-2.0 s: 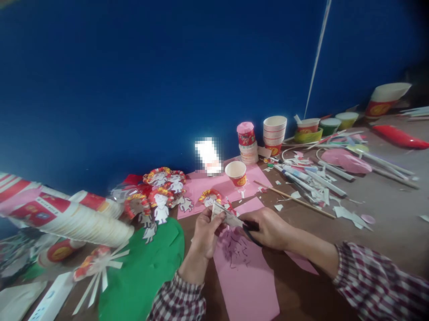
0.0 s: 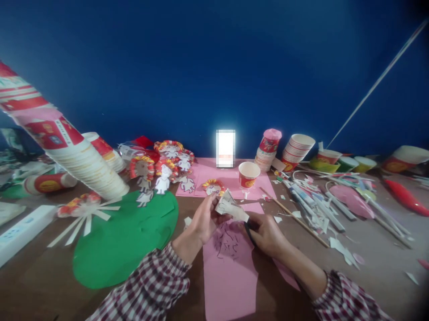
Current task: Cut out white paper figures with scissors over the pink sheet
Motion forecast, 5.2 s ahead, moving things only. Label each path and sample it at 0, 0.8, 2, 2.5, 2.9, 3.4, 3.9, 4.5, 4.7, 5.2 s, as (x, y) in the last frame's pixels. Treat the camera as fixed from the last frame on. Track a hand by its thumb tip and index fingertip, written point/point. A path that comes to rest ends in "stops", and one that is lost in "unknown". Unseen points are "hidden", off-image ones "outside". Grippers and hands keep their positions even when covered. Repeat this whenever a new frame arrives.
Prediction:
black-handled scissors: (247, 225) (246, 225) (245, 224) (255, 205) (262, 203) (261, 205) (255, 207) (243, 223) stops
white paper piece with drawn figure: (229, 207) (232, 206) (232, 206) (229, 221) (239, 214) (238, 209) (231, 197) (218, 186) (228, 193) (231, 196)
left hand: (217, 193)/(224, 196) (229, 200)/(229, 203) (228, 199)/(228, 202) (236, 214)/(235, 206) (240, 212)/(237, 203) (245, 222)/(242, 215) (232, 204)/(229, 199) (220, 194)/(214, 194) (228, 200)/(224, 198) (230, 202)/(227, 200)
right hand: (239, 226)/(242, 229) (239, 227)/(244, 232) (237, 226)/(240, 230) (246, 215)/(242, 204) (251, 210)/(251, 199) (251, 210)/(253, 199) (246, 212)/(245, 203) (235, 231)/(234, 227) (235, 230)/(235, 228) (236, 229)/(233, 223)

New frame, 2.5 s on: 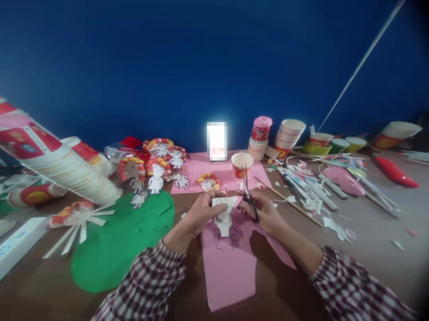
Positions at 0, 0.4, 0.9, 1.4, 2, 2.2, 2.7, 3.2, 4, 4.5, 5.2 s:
black-handled scissors: (249, 195) (256, 192) (255, 194) (249, 197) (238, 214) (238, 215) (239, 212) stops
white paper piece with drawn figure: (224, 213) (234, 205) (233, 201) (225, 190) (210, 180) (221, 186) (225, 189) stops
left hand: (230, 205)/(229, 198) (234, 204)/(232, 195) (240, 212)/(237, 206) (226, 196)/(223, 192) (212, 187)/(208, 188) (221, 193)/(218, 191) (224, 195)/(221, 193) stops
right hand: (240, 205)/(236, 195) (245, 201)/(245, 190) (245, 200)/(247, 189) (240, 203)/(239, 194) (231, 222)/(231, 219) (231, 222)/(231, 219) (231, 220)/(229, 214) stops

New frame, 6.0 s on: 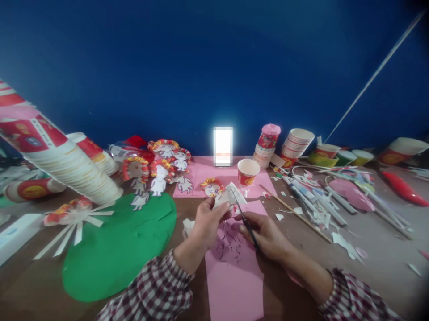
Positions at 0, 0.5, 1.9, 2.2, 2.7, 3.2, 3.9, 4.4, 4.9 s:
left hand: (231, 202)/(227, 200) (231, 202)/(228, 200) (228, 201)/(228, 200) (229, 202)/(226, 198) (229, 202)/(225, 194) stops

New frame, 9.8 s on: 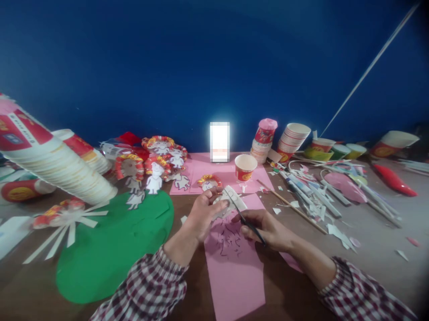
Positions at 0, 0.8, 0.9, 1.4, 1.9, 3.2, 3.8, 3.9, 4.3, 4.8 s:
left hand: (229, 201)/(223, 189) (233, 202)/(226, 190) (232, 201)/(225, 190) (230, 202)/(224, 189) (231, 202)/(229, 192) (236, 200)/(228, 197) (236, 201)/(228, 200) (236, 201)/(227, 201) (235, 200)/(228, 194) (235, 199)/(226, 191)

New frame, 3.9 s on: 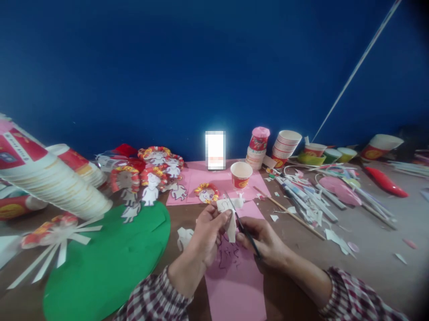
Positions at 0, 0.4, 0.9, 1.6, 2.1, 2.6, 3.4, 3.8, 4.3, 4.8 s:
black-handled scissors: (239, 223) (240, 223) (240, 224) (244, 230) (244, 230) (244, 233) (240, 229) stops
white paper piece with drawn figure: (229, 211) (230, 211) (230, 214) (232, 216) (232, 215) (234, 216) (236, 216) stops
left hand: (232, 210)/(224, 211) (231, 209)/(224, 204) (231, 209)/(222, 200) (229, 209)/(221, 201) (228, 208)/(221, 199) (228, 208)/(221, 200) (227, 209)/(222, 203) (229, 209)/(223, 202) (229, 209)/(223, 202) (231, 210)/(225, 206)
right hand: (234, 241)/(236, 238) (236, 238)/(236, 235) (235, 241)/(237, 240) (238, 242)/(235, 240) (238, 243)/(237, 240) (232, 243)/(238, 241) (230, 239)/(232, 236) (230, 239)/(229, 232) (230, 240)/(229, 232) (229, 237)/(233, 236)

